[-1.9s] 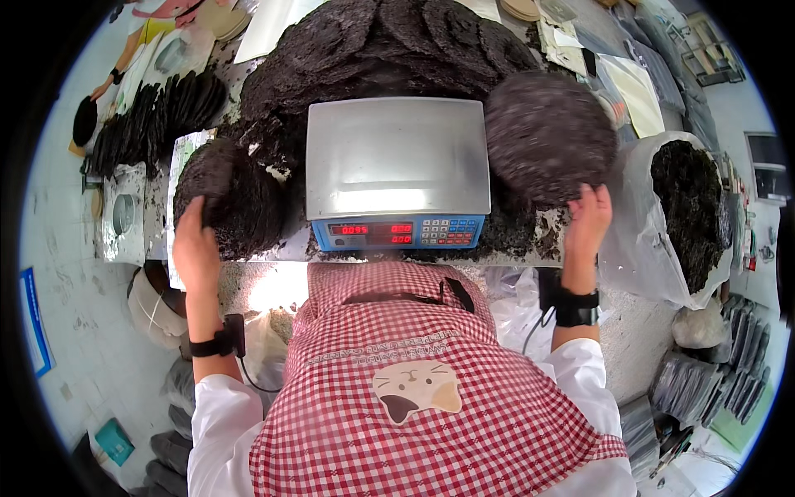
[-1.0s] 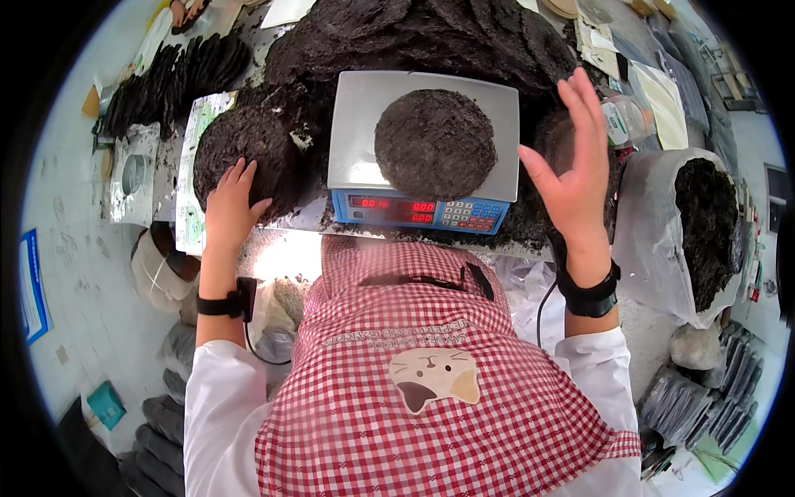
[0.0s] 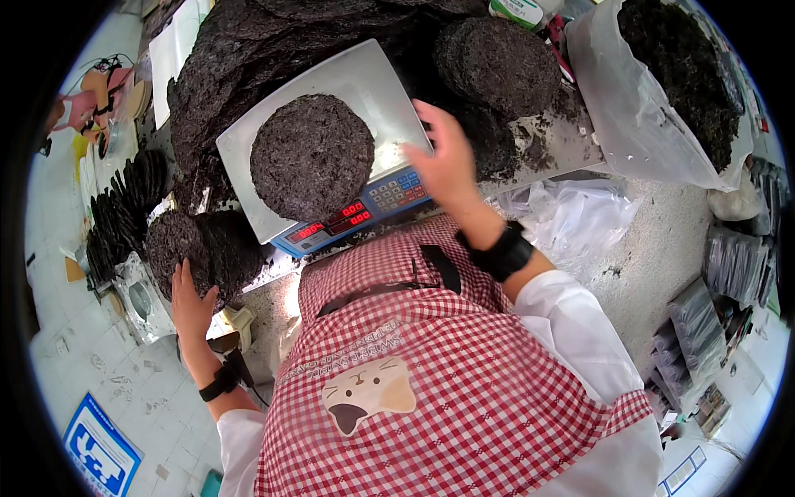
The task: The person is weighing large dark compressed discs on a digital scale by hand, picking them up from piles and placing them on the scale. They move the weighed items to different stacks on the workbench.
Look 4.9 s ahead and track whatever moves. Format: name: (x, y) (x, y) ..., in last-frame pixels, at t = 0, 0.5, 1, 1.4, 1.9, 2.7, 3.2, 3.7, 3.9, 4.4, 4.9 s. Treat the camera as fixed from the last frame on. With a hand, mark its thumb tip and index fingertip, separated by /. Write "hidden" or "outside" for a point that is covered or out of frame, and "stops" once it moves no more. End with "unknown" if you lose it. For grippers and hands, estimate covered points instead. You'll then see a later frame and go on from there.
dark seaweed disc: (312, 157) (312, 157) (329, 149) (386, 115) (276, 6) hidden hidden hidden hidden hidden hidden
dark seaweed disc: (179, 255) (179, 255) (179, 255) (179, 255) (175, 257) (258, 181) (313, 165) (521, 64) (501, 64) stops
dark seaweed disc: hidden hidden hidden hidden hidden (191, 259) (191, 259) (151, 230) (311, 152) (279, 175) (334, 155)
small seaweed scrap: (487, 137) (460, 113) hidden hidden hidden hidden hidden hidden hidden hidden hidden
left hand: (205, 286)/(183, 258) (222, 249)/(201, 213) (329, 222)/(326, 173) (258, 243)/(213, 200) (215, 283)/(195, 261) (228, 280)/(186, 260) (221, 289)/(193, 260) (179, 285)/(158, 253) (329, 215)/(319, 170) (228, 283)/(193, 260) (228, 286)/(199, 257)
right hand: (407, 145)/(417, 107) (469, 128)/(473, 119) (372, 144)/(388, 125) (437, 122)/(437, 101) outside (343, 85)/(337, 22) (359, 197)/(330, 173) (553, 85)/(572, 81) (524, 81)/(558, 66) (333, 137)/(313, 39) (394, 180)/(357, 160)

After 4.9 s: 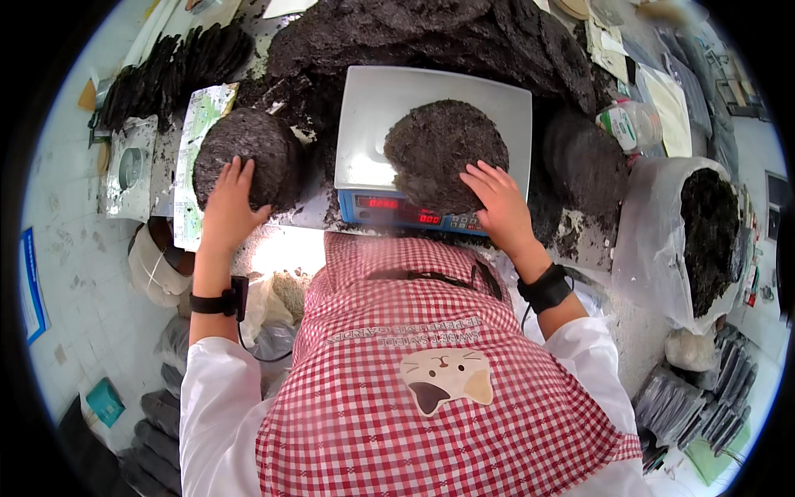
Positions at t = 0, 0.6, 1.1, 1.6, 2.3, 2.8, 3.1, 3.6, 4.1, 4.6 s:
dark seaweed disc: (447, 155) (455, 132) (455, 132) (455, 132) (455, 132) (455, 132) (460, 140) (513, 30) (535, 43) (535, 43)
left hand: (260, 205)/(251, 160) (272, 215)/(248, 174) (330, 233)/(334, 213) (355, 132)/(333, 105) (388, 126)/(391, 109) (394, 144)/(396, 108) (409, 169)/(414, 138) (258, 215)/(239, 174) (260, 208)/(247, 172) (254, 191)/(247, 176)
right hand: (482, 206)/(468, 173) (403, 147)/(391, 98) (300, 186)/(278, 153) (400, 225)/(387, 189) (492, 208)/(487, 182) (545, 155)/(550, 139) (499, 154)/(494, 145) (566, 63)/(558, 47) (572, 74)/(570, 66) (405, 190)/(395, 171)

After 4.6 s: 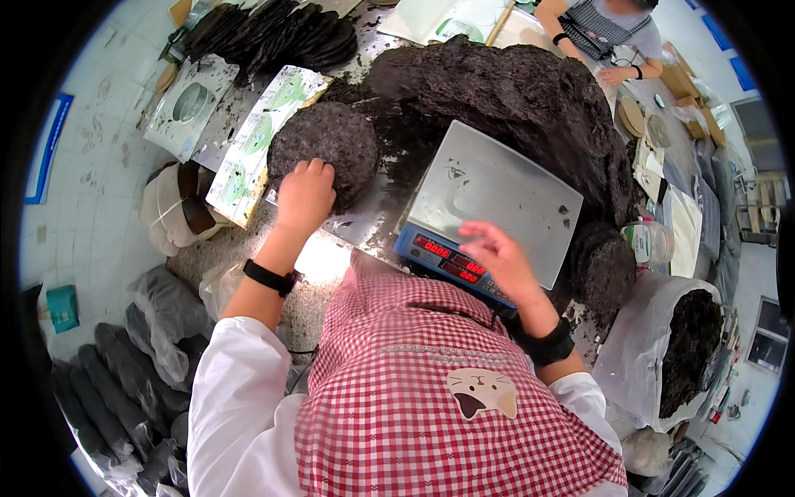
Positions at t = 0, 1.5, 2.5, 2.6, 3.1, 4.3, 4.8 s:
dark seaweed disc: (320, 154) (442, 162) (506, 227) (503, 231) (509, 216) (503, 215) (503, 215)
dark seaweed disc: hidden (318, 156) (327, 137) (328, 134) (304, 132) (316, 142) (316, 142)
torn seaweed sheet: hidden hidden (550, 302) (550, 302) (550, 302) (534, 312) (529, 308)
left hand: (324, 191)/(323, 173) (354, 157)/(379, 162) (326, 158)/(331, 136) (322, 155)/(327, 133) (290, 172)/(306, 145) (523, 256)/(555, 241) (530, 317)/(544, 307)
right hand: (470, 247)/(463, 227) (483, 194)/(487, 168) (489, 273)/(505, 239) (491, 277)/(503, 244) (535, 254)/(553, 243) (544, 331)/(562, 337) (546, 325)/(566, 320)

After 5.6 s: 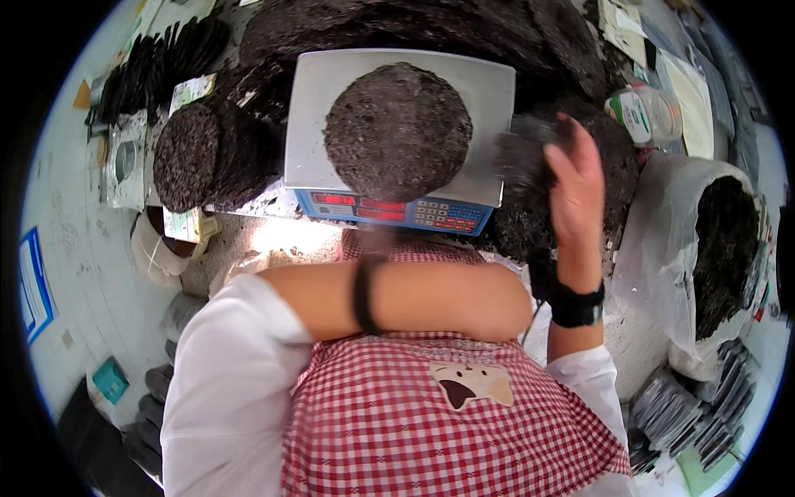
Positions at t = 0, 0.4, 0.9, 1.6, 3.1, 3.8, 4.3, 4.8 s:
dark seaweed disc: (397, 132) (397, 132) (433, 141) outside hidden hidden hidden hidden
dark seaweed disc: (188, 157) (188, 157) (188, 157) (184, 159) (390, 124) (423, 127) stops
torn seaweed sheet: (522, 226) (522, 226) (522, 226) (522, 226) (522, 226) (522, 226) (531, 226) (591, 204)
left hand: (491, 326)/(495, 318) (341, 198)/(346, 137) (293, 189)/(271, 120) (199, 187)/(197, 152) (177, 174)/(182, 137) (252, 167)/(269, 120) (346, 158)/(388, 113) (440, 97)/(449, 81)
right hand: (552, 145)/(561, 115) (509, 128)/(528, 109) (493, 147)/(497, 122) (509, 22)/outside (443, 134)/(480, 101) (489, 236)/(529, 215) (552, 250)/(561, 232) (611, 186)/(609, 162)

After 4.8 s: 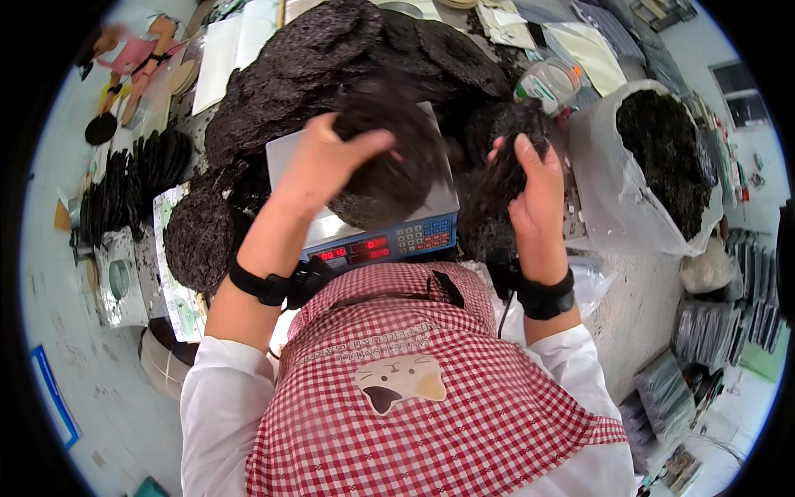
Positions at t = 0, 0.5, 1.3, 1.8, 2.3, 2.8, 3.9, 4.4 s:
dark seaweed disc: (383, 171) (383, 171) (369, 175) (411, 142) (460, 51) (428, 55) hidden hidden
dark seaweed disc: (200, 240) (200, 240) (200, 240) (200, 240) (204, 240) (350, 176) (531, 129) (518, 145)
dark seaweed disc: hidden hidden hidden hidden hidden (194, 249) (366, 185) (373, 178)
torn seaweed sheet: (507, 162) (220, 177) hidden hidden hidden hidden hidden hidden
left hand: (379, 137)/(381, 126) (228, 189)/(217, 168) (371, 237)/(379, 190) (330, 231)/(305, 178) (225, 270)/(209, 240) (331, 237)/(328, 188) (338, 240)/(343, 199) (230, 261)/(212, 232)
right hand: (515, 143)/(508, 130) (388, 208)/(386, 157) (497, 223)/(509, 211) (451, 138)/(449, 124) (493, 70)/(509, 63) (450, 156)/(450, 116) (552, 154)/(559, 148) (459, 151)/(484, 100)

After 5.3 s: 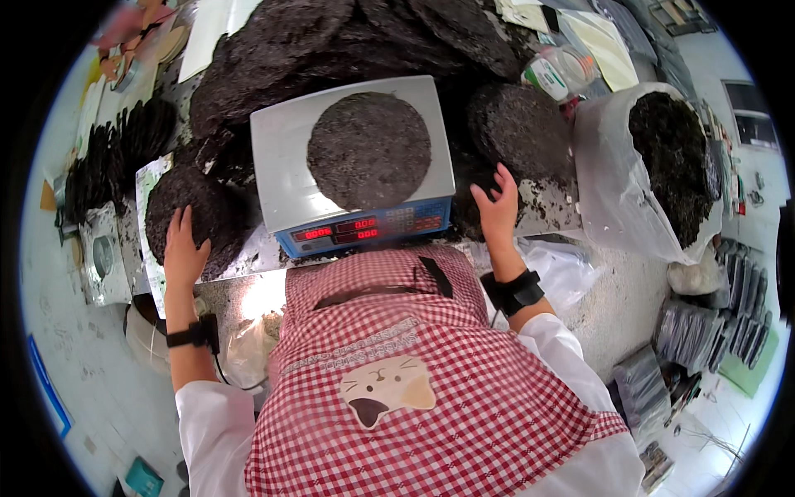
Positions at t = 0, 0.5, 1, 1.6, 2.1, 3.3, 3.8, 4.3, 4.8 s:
dark seaweed disc: (369, 150) (369, 150) (369, 150) (396, 170) (381, 160) (380, 155) (359, 126) (363, 5) (363, 5)
dark seaweed disc: (186, 221) (186, 221) (186, 221) (186, 221) (186, 221) (186, 221) (186, 221) (183, 221) (169, 183)
left hand: (201, 241)/(188, 205) (275, 221)/(280, 172) (289, 204)/(303, 157) (404, 151)/(402, 125) (373, 147)/(368, 110) (341, 176)/(336, 135) (246, 222)/(208, 181) (209, 250)/(191, 223) (186, 222)/(178, 192)
right hand: (468, 190)/(496, 165) (467, 225)/(486, 196) (482, 209)/(493, 193) (456, 181)/(442, 140) (411, 153)/(411, 137) (437, 157)/(445, 140) (414, 110)/(404, 94) (438, 25)/(449, 11) (369, 148)/(357, 107)

